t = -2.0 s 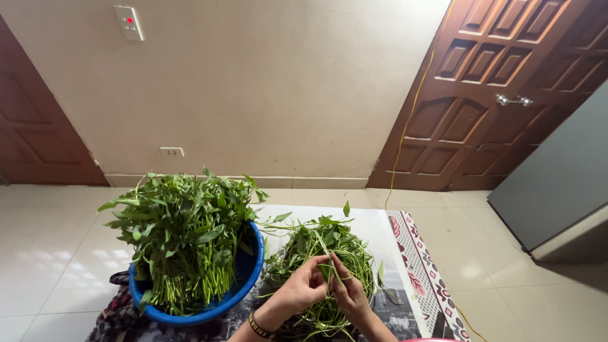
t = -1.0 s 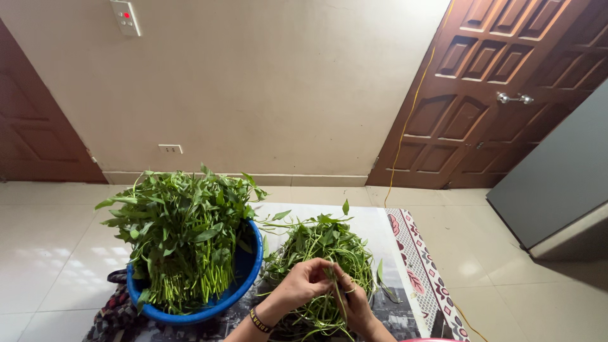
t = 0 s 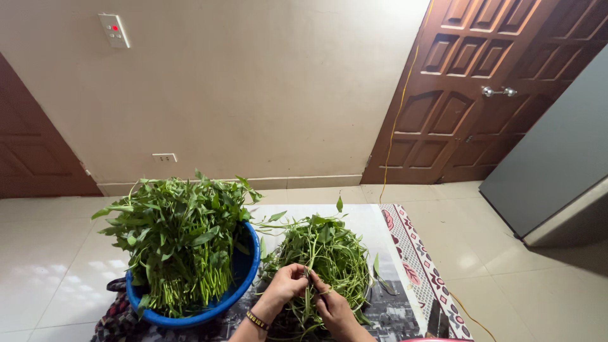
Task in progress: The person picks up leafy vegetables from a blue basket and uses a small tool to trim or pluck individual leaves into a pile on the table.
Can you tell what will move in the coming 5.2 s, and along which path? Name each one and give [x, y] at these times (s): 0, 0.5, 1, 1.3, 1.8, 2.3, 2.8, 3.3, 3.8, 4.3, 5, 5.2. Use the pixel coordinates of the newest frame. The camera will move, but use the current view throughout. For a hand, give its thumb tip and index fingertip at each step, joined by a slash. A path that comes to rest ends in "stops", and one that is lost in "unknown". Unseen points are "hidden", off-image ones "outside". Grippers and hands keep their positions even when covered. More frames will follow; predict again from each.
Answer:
blue utility knife: [315, 290] [325, 277] [345, 281] [339, 298] [350, 278] [322, 288] [336, 289] [347, 290] [342, 291] [325, 277] stops
leafy water spinach stem: [310, 268] [317, 273] [312, 259] [321, 260] [323, 268] [317, 252] [327, 257] [333, 264] [315, 249] [316, 252] [320, 259] [326, 264]
left hand: [306, 279]/[311, 273] [316, 292]/[318, 261] [313, 271]/[317, 255] [315, 267]/[316, 254] [307, 305]/[311, 307] [316, 272]/[321, 269] [327, 293]/[326, 260] [329, 309]/[337, 268] [311, 255]/[312, 256] [314, 259]/[320, 257] [321, 269]/[324, 264] [325, 278]/[327, 262]
right hand: [319, 299]/[314, 271] [325, 282]/[322, 258] [343, 259]/[335, 267] [331, 270]/[328, 289] [347, 254]/[345, 263] [325, 294]/[320, 267] [335, 276]/[333, 251] [337, 260]/[337, 240] [340, 266]/[341, 247] [324, 281]/[320, 255] [328, 285]/[326, 261] [332, 280]/[329, 254]

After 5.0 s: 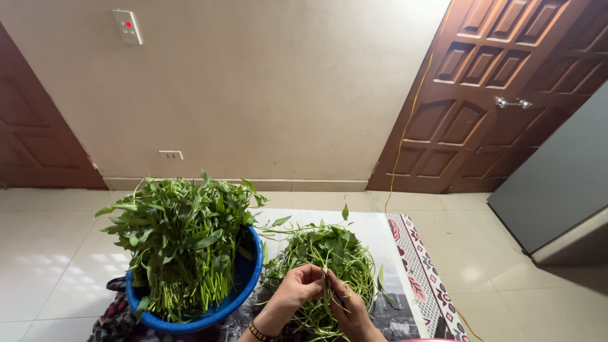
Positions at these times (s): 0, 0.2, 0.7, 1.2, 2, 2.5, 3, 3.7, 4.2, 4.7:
blue utility knife: [332, 292] [333, 293] [336, 294] [338, 296] [353, 285] [325, 295] [328, 294] [328, 292] [329, 290] [342, 317]
leafy water spinach stem: [325, 271] [331, 276] [329, 276] [325, 277] [328, 273] [315, 271] [319, 269] [321, 268] [324, 271] [332, 286]
left hand: [325, 281]/[329, 276] [329, 290]/[332, 273] [327, 290]/[331, 273] [323, 287]/[332, 277] [312, 287]/[316, 289] [314, 268]/[319, 264] [316, 276]/[324, 264] [318, 269]/[325, 265] [322, 278]/[327, 269] [326, 313]/[331, 270]
right hand: [332, 298]/[331, 273] [336, 292]/[334, 265] [335, 291]/[332, 265] [336, 268]/[331, 254] [353, 263]/[347, 274] [324, 298]/[321, 275] [326, 291]/[322, 268] [328, 293]/[326, 267] [328, 289]/[328, 264] [336, 287]/[335, 263]

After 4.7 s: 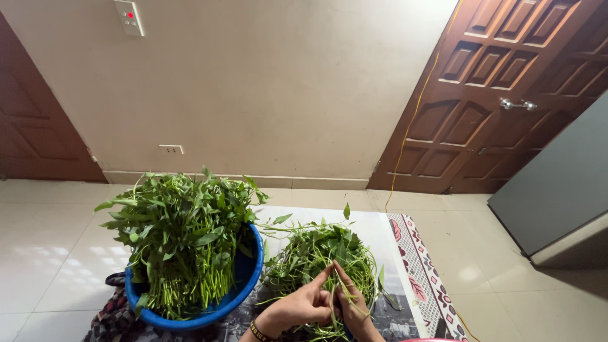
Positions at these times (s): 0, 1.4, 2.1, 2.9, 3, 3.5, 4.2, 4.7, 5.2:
blue utility knife: [342, 315] [355, 304] [354, 301] [322, 294] [321, 292] [325, 289] [337, 300] [345, 307] [326, 294]
leafy water spinach stem: hidden hidden [225, 250] [318, 248] [318, 248] [325, 254] [322, 261] [331, 270] [321, 268]
left hand: [327, 312]/[333, 268] [259, 264]/[261, 268] [232, 266]/[234, 269] [308, 264]/[311, 263] [312, 262]/[315, 261] [319, 270]/[322, 270] [322, 282]/[323, 270] [324, 300]/[329, 268] [315, 270]/[318, 268]
right hand: [337, 286]/[336, 261] [343, 273]/[339, 254] [351, 273]/[350, 254] [327, 306]/[321, 280] [328, 306]/[319, 279] [332, 306]/[326, 279] [329, 290]/[327, 264] [337, 274]/[333, 257] [328, 304]/[327, 274]

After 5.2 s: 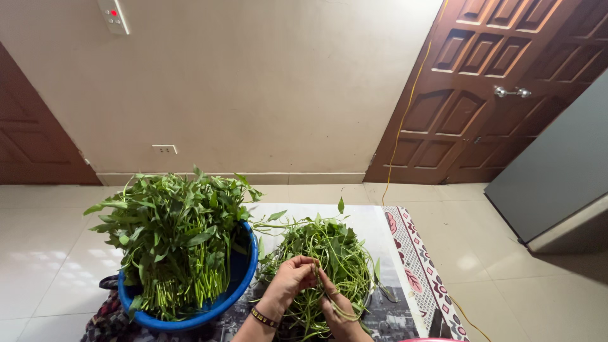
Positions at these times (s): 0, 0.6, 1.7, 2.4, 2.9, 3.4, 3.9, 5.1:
blue utility knife: [322, 289] [323, 284] [366, 273] [354, 284] [382, 280] [344, 290] [334, 283] [333, 281]
leafy water spinach stem: [316, 263] [318, 261] [334, 251] [337, 254] [335, 243] [323, 253] [325, 259] [326, 253]
left hand: [311, 265]/[314, 263] [317, 272]/[321, 268] [326, 262]/[323, 267] [332, 259]/[335, 261] [302, 235]/[304, 238] [317, 253]/[323, 257] [324, 273]/[328, 265] [324, 271]/[326, 256]
right hand: [324, 298]/[323, 269] [325, 290]/[323, 263] [352, 259]/[361, 230] [347, 276]/[354, 251] [387, 256]/[388, 236] [342, 273]/[331, 262] [337, 287]/[331, 261] [335, 287]/[330, 260]

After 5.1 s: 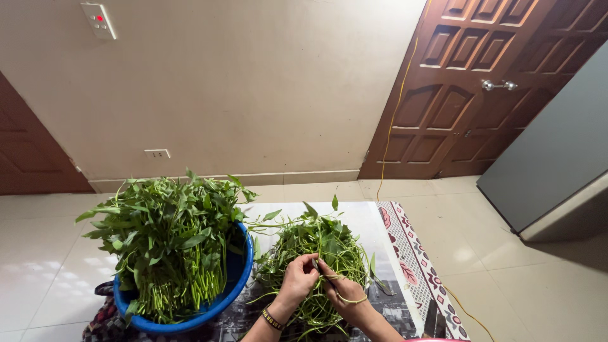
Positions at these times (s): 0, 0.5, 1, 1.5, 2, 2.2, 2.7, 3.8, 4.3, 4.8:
blue utility knife: [326, 279] [324, 274] [344, 297] [349, 287] [350, 281] [337, 294] [329, 274] [344, 292] [342, 278] [347, 280]
leafy water spinach stem: [318, 252] [317, 257] [317, 263] [327, 245] [327, 255] [322, 246] [324, 246] [333, 253] [329, 250] hidden
left hand: [317, 270]/[318, 255] [319, 276]/[322, 266] [313, 283]/[317, 250] [313, 258]/[311, 237] [319, 267]/[320, 270] [317, 250]/[320, 250] [323, 253]/[327, 249] [330, 279]/[330, 246] [323, 258]/[328, 248] [272, 225]/[268, 225]
right hand: [328, 286]/[322, 259] [327, 276]/[321, 251] [326, 265]/[321, 244] [345, 260]/[331, 257] [346, 254]/[331, 246] [335, 280]/[328, 253] [334, 283]/[330, 255] [341, 269]/[338, 244] [337, 251]/[334, 241] [342, 261]/[336, 251]

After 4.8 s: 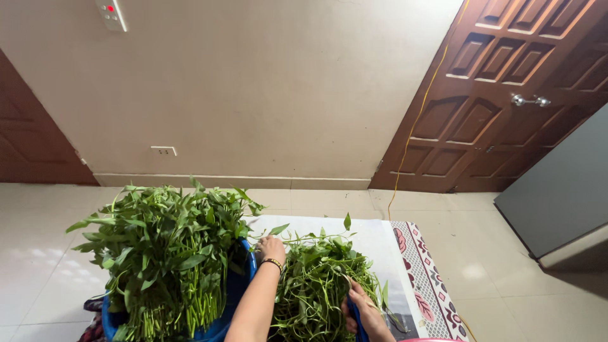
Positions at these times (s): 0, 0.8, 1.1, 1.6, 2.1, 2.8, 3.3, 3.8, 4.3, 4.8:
blue utility knife: [355, 314] [349, 329] [333, 338] [331, 340] [331, 336] [342, 320] [348, 311] [327, 322] [326, 322] outside
thin water spinach stem with few leaves: [302, 238] [327, 241] [332, 271] [327, 281] [328, 283] [333, 288] [340, 302] [321, 285] [323, 289] [331, 299]
left hand: [277, 242]/[273, 241] [309, 281]/[312, 275] [323, 296]/[322, 296] [320, 297]/[321, 302] [320, 316]/[326, 309] outside/[331, 296] outside/[338, 306] [319, 296]/[322, 292] [322, 299]/[327, 293] [327, 336]/[328, 293]
right hand: [351, 292]/[345, 278] [347, 315]/[340, 289] outside/[330, 317] outside/[329, 318] [333, 341]/[328, 312] [339, 308]/[339, 281] [348, 280]/[340, 293] [332, 336]/[329, 304] [330, 331]/[329, 302] [341, 317]/[337, 282]

